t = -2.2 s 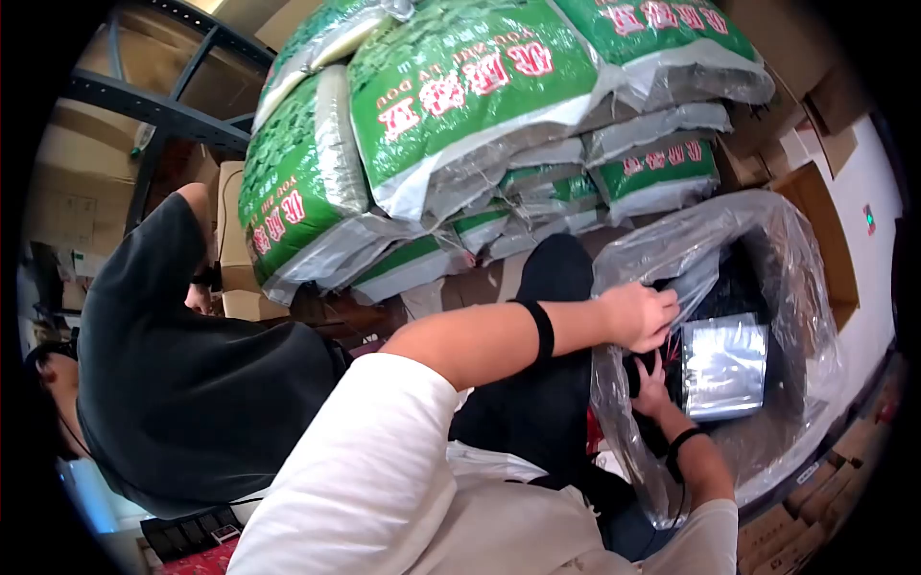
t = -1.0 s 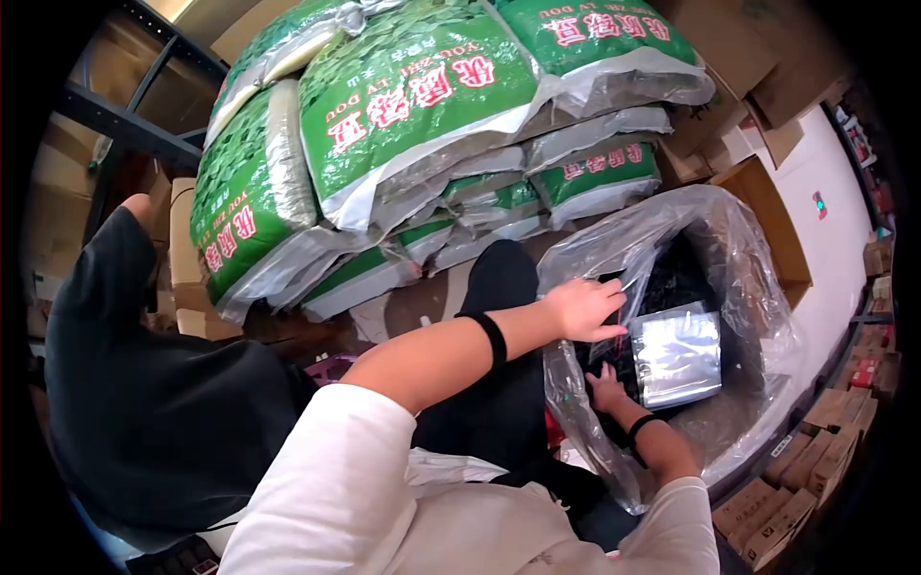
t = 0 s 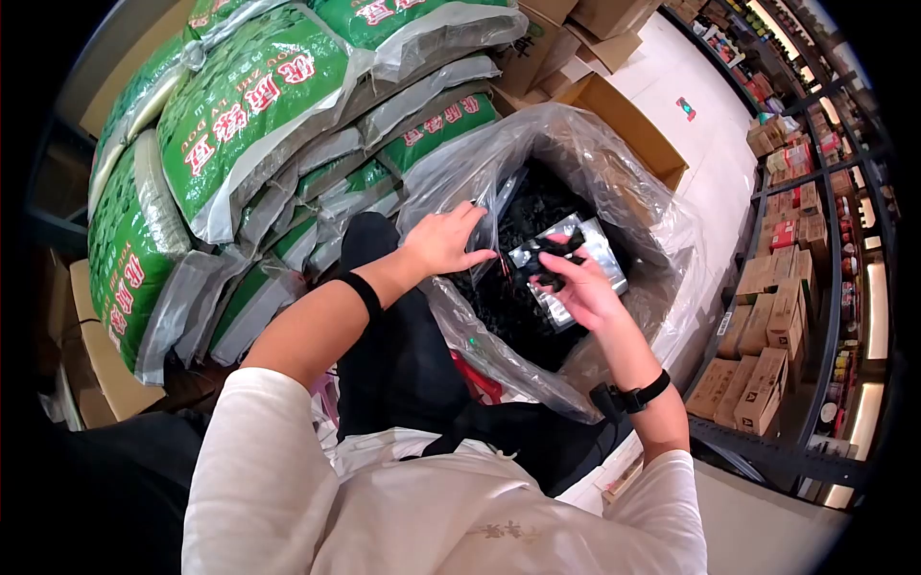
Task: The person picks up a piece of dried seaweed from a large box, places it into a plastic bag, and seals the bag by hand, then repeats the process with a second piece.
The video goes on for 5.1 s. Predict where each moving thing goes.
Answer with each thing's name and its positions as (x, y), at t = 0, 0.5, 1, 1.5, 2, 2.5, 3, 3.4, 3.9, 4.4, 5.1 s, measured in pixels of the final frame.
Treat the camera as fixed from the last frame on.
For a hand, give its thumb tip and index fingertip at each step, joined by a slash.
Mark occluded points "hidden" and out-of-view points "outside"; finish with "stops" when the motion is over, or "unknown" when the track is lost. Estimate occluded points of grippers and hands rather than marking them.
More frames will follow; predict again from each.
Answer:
clear plastic zip bag: (499, 213) (503, 209) (510, 201) (512, 205) (509, 198) (504, 196) (512, 201) (519, 212) (507, 210) (508, 208) (558, 224)
clump of dried black seaweed: (547, 260) (499, 266) (499, 268) (490, 277) (497, 251) (491, 234) (485, 229) (480, 240) (486, 241) (492, 242) (531, 265)
left hand: (490, 253)/(482, 209) (473, 255)/(485, 190) (472, 260)/(494, 190) (461, 262)/(490, 190) (470, 258)/(496, 192) (474, 259)/(487, 183) (477, 258)/(483, 179) (479, 260)/(491, 189) (490, 274)/(496, 200) (481, 237)/(490, 211) (494, 258)/(504, 208)
right hand: (545, 255)/(551, 237) (503, 252)/(510, 249) (502, 253)/(504, 250) (491, 261)/(494, 256) (504, 240)/(510, 235) (485, 238)/(503, 215) (485, 227)/(495, 204) (494, 221)/(499, 211) (487, 225)/(492, 223) (488, 251)/(497, 227) (526, 230)/(558, 192)

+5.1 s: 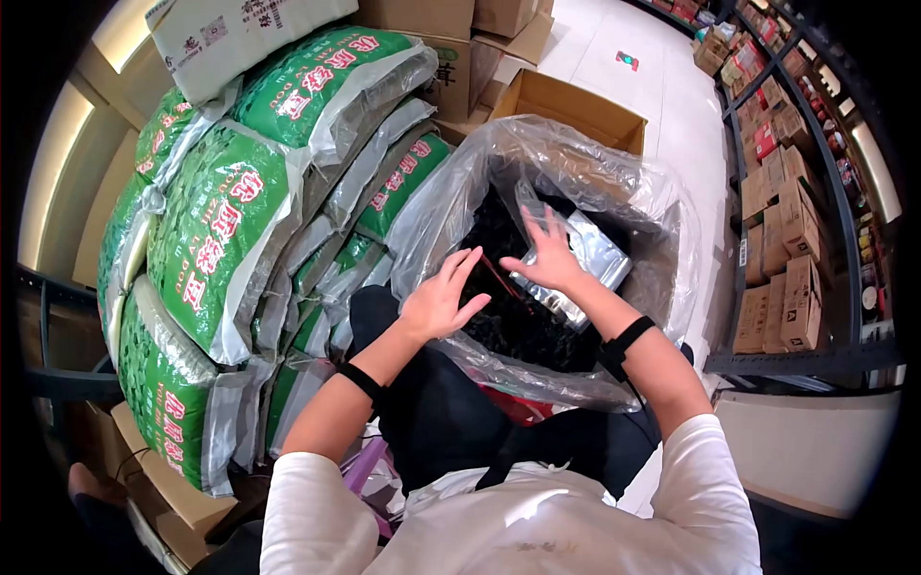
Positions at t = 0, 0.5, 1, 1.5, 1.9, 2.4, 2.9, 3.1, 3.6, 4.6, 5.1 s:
clear plastic zip bag: (535, 237) (563, 266) (550, 252) (562, 257) (565, 261) (576, 274) (571, 253) (574, 256) (532, 277) (487, 278) (487, 278)
clump of dried black seaweed: (524, 285) (556, 292) (520, 277) (537, 284) (539, 292) (552, 293) (563, 267) (540, 268) hidden hidden hidden
left hand: (483, 296)/(475, 247) (474, 277)/(461, 245) (468, 254)/(456, 232) (482, 247)/(482, 239) (482, 219)/(496, 225) (485, 221)/(492, 228) (492, 220)/(485, 214) (553, 281)/(535, 249) (535, 298)/(530, 271) (464, 282)/(461, 269) (465, 281)/(462, 268)
right hand: (508, 255)/(525, 206) (583, 250)/(566, 243) (630, 227)/(594, 216) (680, 239)/(644, 222) (678, 250)/(643, 234) (689, 260)/(663, 239) (681, 243)/(649, 228) (625, 244)/(604, 230) (568, 253)/(543, 256) (541, 359)/(516, 338) (543, 362)/(515, 340)

